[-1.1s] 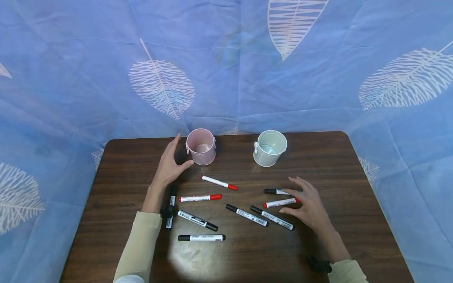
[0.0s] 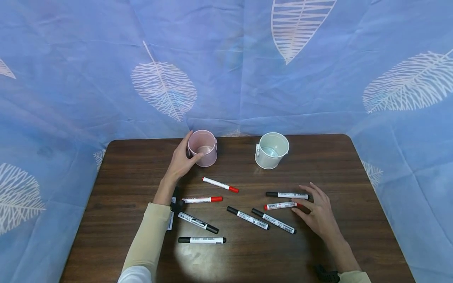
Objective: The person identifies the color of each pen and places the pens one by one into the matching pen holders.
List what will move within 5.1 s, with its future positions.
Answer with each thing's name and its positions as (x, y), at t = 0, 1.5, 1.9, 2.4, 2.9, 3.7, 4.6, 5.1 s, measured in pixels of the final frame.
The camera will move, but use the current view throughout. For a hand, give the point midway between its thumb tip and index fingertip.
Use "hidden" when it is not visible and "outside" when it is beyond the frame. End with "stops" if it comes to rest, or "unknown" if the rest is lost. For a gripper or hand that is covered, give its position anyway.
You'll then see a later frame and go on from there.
red-capped white marker: (285, 205) (280, 181) (275, 174) (268, 164) (256, 151) (239, 136) (219, 133) (217, 136)
right hand: (299, 206) (295, 181) (289, 174) (283, 163) (271, 151) (254, 134) (233, 131) (228, 132)

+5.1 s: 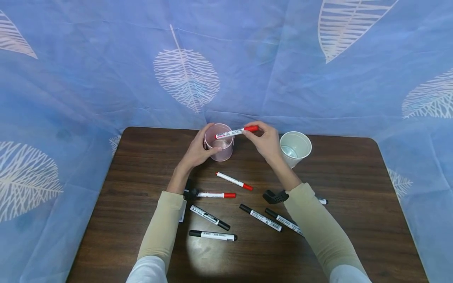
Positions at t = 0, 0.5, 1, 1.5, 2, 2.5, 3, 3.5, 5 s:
red-capped white marker: (236, 132) (231, 135) (223, 140) stops
slim red-capped white marker: (234, 181) (234, 181) (234, 181) (234, 181) (234, 181) (234, 181) (234, 181) (234, 181) (240, 171)
right hand: (249, 129) (242, 131) (242, 135) (247, 144) (250, 153) (252, 162) (253, 170) (252, 178) (254, 170)

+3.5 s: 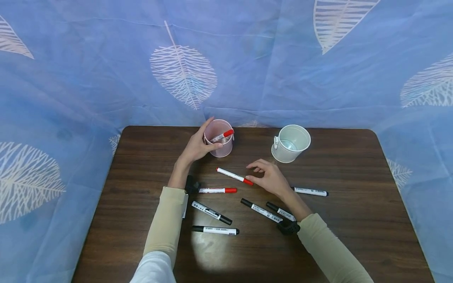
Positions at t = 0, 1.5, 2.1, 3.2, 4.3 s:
slim red-capped white marker: (235, 176) (240, 166) (239, 161) (245, 145) (236, 134)
right hand: (252, 173) (254, 165) (254, 160) (262, 144) (250, 133)

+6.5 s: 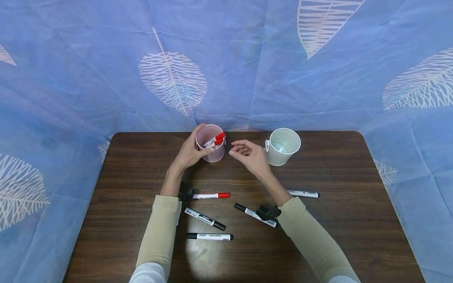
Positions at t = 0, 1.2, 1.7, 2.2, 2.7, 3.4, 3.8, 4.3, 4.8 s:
right hand: (236, 148) (236, 160) (237, 166) (237, 169) (236, 176) (233, 182) (230, 191) stops

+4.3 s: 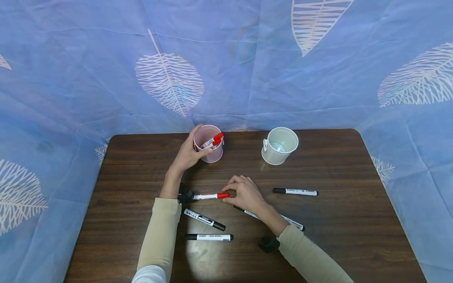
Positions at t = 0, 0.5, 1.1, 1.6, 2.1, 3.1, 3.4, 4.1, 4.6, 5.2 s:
red-capped white marker: (209, 197) (211, 194) (220, 179) (221, 172) (224, 154) (222, 140) (222, 137) (222, 136) (219, 140) (216, 141)
right hand: (228, 196) (229, 194) (237, 171) (240, 162) (245, 144) (243, 129) (244, 128) (243, 127) (235, 132) (231, 135)

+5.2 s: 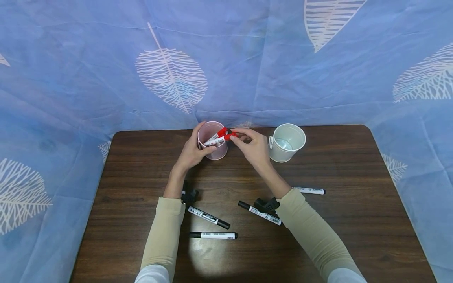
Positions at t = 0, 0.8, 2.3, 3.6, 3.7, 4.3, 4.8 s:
left hand: (216, 134) (214, 135) (198, 141) (193, 154) (192, 155) (184, 163) (183, 173)
right hand: (236, 133) (258, 134) (277, 134) (294, 134) (296, 134) (301, 135) (302, 138)

